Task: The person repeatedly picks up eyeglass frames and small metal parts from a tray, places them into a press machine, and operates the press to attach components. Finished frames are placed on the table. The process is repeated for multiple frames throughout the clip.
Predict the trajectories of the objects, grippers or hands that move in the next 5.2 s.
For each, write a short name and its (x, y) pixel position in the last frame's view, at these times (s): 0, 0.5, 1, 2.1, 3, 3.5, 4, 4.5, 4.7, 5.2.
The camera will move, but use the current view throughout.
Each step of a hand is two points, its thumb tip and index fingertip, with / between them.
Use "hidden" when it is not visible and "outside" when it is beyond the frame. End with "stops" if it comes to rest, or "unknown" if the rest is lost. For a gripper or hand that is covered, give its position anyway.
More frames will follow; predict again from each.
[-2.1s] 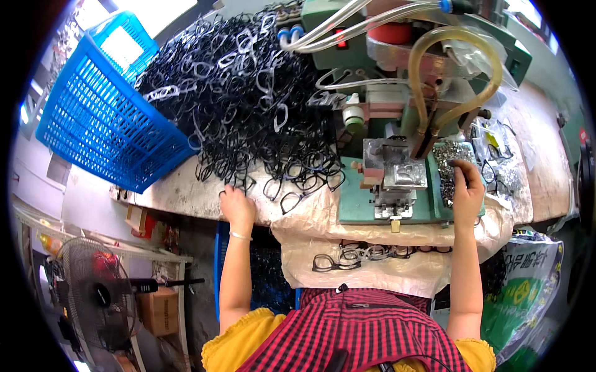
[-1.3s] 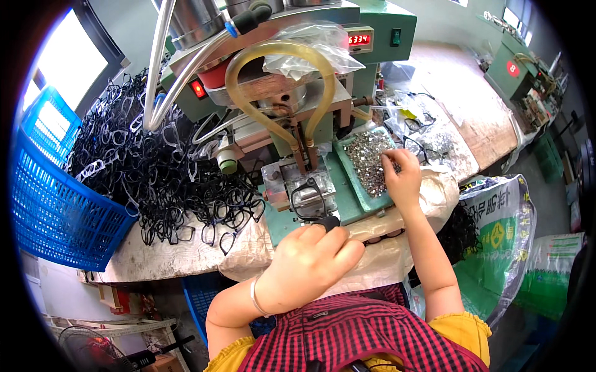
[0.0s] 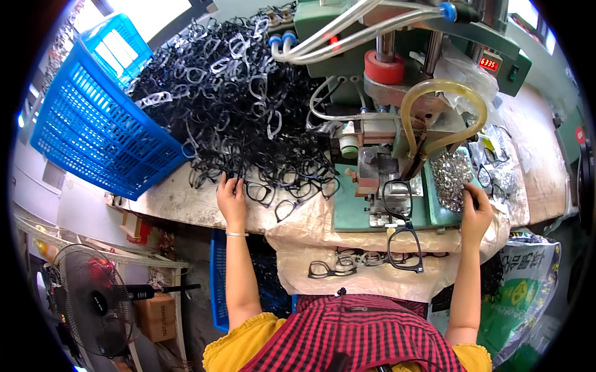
black eyeglass frame: hidden (286, 164) (407, 209) (414, 234) (414, 234) (414, 234) hidden hidden hidden hidden
black eyeglass frame: hidden hidden hidden hidden (248, 172) (357, 197) (400, 224) stops
left hand: (242, 181)/(238, 182) (269, 176)/(264, 187) (395, 251)/(399, 252) (212, 196)/(210, 191) (250, 162)/(252, 168) (343, 197)/(352, 201) (395, 228)/(390, 226) (204, 198)/(200, 192) (232, 187)/(228, 186) (243, 161)/(242, 163)
right hand: (467, 193)/(467, 187) (414, 176)/(430, 153) (415, 190)/(420, 156) (466, 171)/(466, 169) (416, 174)/(424, 160) (416, 189)/(422, 161) (433, 185)/(435, 178) (459, 170)/(460, 165) (450, 167)/(453, 160) (449, 197)/(450, 192)

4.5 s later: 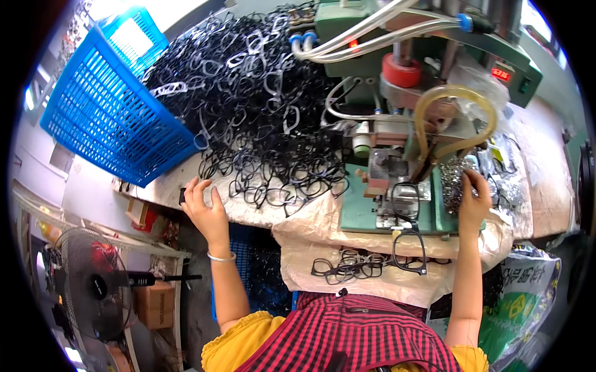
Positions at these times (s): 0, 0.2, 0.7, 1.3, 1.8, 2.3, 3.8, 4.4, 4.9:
black eyeglass frame: hidden hidden (266, 170) (344, 158) (350, 131) (352, 125) (406, 228) stops
left hand: (213, 190)/(209, 184) (241, 181)/(237, 180) (255, 155)/(253, 157) (331, 159)/(337, 150) (348, 143)/(350, 128) (353, 142)/(357, 126) (400, 233)/(411, 227) (428, 316)/(420, 336) (280, 184)/(274, 177)
right hand: (467, 177)/(468, 172) (458, 173)/(461, 167) (456, 202)/(456, 197) (418, 177)/(432, 155) (414, 179)/(431, 153) (417, 177)/(433, 152) (457, 194)/(460, 190) (463, 184)/(461, 175) (463, 203)/(465, 198)

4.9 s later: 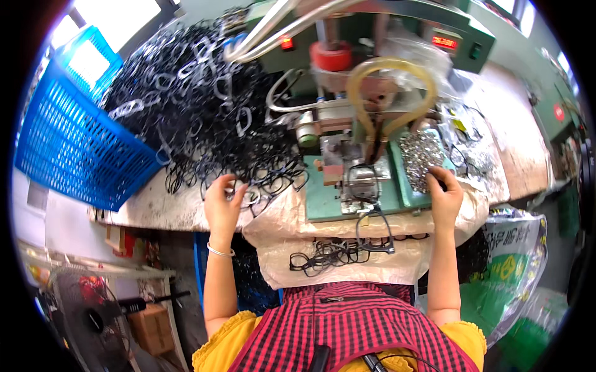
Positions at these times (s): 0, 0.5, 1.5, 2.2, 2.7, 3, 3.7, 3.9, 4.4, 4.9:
black eyeglass frame: hidden (224, 183) (357, 203) (362, 209) (362, 209) (362, 209) hidden hidden hidden hidden
black eyeglass frame: hidden hidden hidden (321, 263) (266, 201) (267, 181) (362, 209) (358, 210) (378, 206) (378, 206)
left hand: (243, 186)/(236, 180) (225, 172)/(215, 162) (356, 181)/(375, 211) (326, 240)/(340, 246) (269, 196)/(274, 192) (273, 180)/(274, 175) (371, 218)/(382, 209) (373, 218)/(380, 209) (237, 209)/(234, 205) (195, 173)/(196, 184)
right hand: (429, 178)/(430, 172) (381, 158)/(390, 141) (403, 147)/(405, 142) (417, 149)/(418, 144) (418, 171)/(418, 162) (377, 160)/(390, 138) (420, 167)/(423, 159) (415, 168)/(417, 163) (448, 159)/(449, 155) (425, 158)/(426, 152)

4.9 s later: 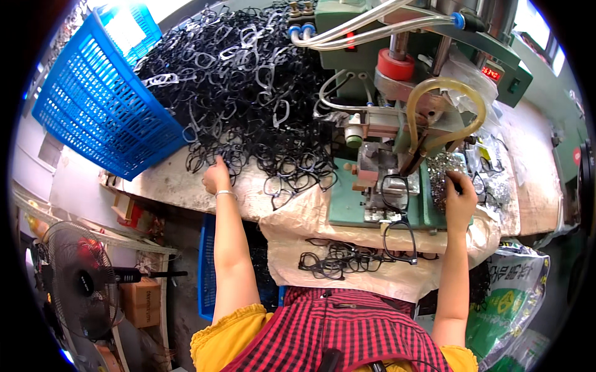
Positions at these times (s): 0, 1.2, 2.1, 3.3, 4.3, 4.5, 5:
black eyeglass frame: (223, 162) (399, 215) (396, 222) (396, 222) hidden hidden hidden
black eyeglass frame: hidden hidden hidden (317, 163) (398, 221) stops
left hand: (219, 157)/(218, 167) (387, 223)/(397, 220) (239, 182)/(237, 175) (311, 165)/(317, 150) (364, 235)/(373, 224) (215, 183)/(213, 172) (235, 174)/(237, 185)
right hand: (450, 181)/(452, 175) (435, 185)/(439, 174) (460, 177)/(460, 174) (406, 173)/(421, 152) (446, 178)/(446, 173) (455, 180)/(456, 176) (460, 198)/(462, 193)

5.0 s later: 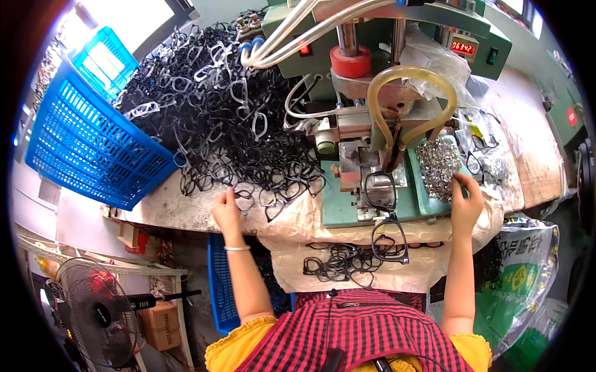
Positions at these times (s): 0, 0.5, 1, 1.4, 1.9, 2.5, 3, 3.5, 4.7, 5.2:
black eyeglass frame: (240, 195) (261, 159) (307, 219) (383, 216) (387, 217) (387, 217) (387, 217) hidden hidden hidden
black eyeglass frame: hidden hidden hidden hidden hidden hidden hidden (230, 146) (386, 218) (386, 218)
left hand: (228, 189)/(232, 200) (252, 160)/(264, 159) (292, 182)/(317, 201) (387, 207)/(398, 222) (327, 200)/(325, 195) (278, 155)/(277, 148) (267, 167)/(269, 161) (236, 134)/(230, 130) (346, 284)/(345, 265) (273, 154)/(262, 157)
right hand: (456, 182)/(458, 176) (399, 166)/(407, 152) (393, 174)/(405, 146) (437, 176)/(441, 169) (454, 183)/(457, 182) (460, 201)/(462, 197) (399, 166)/(407, 151) (398, 183)/(406, 154) (440, 175)/(441, 169) (428, 165)/(429, 158)

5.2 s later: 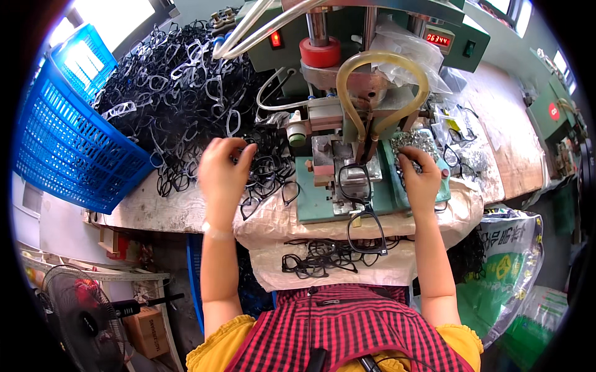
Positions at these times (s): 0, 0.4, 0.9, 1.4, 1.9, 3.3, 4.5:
black eyeglass frame: hidden (254, 180) (252, 163) (370, 209) (367, 210) (367, 210) hidden
black eyeglass frame: hidden hidden hidden hidden hidden (212, 184) (370, 215)
left hand: (249, 151)/(238, 154) (253, 172)/(249, 178) (236, 172)/(240, 164) (349, 219)/(369, 213) (304, 232)/(307, 225) (215, 160)/(254, 141) (253, 216)/(250, 202)
right hand: (404, 159)/(405, 152) (411, 183)/(412, 175) (367, 159)/(378, 136) (415, 171)/(419, 165) (422, 159)/(424, 154) (368, 161)/(380, 137) (442, 173)/(440, 168)

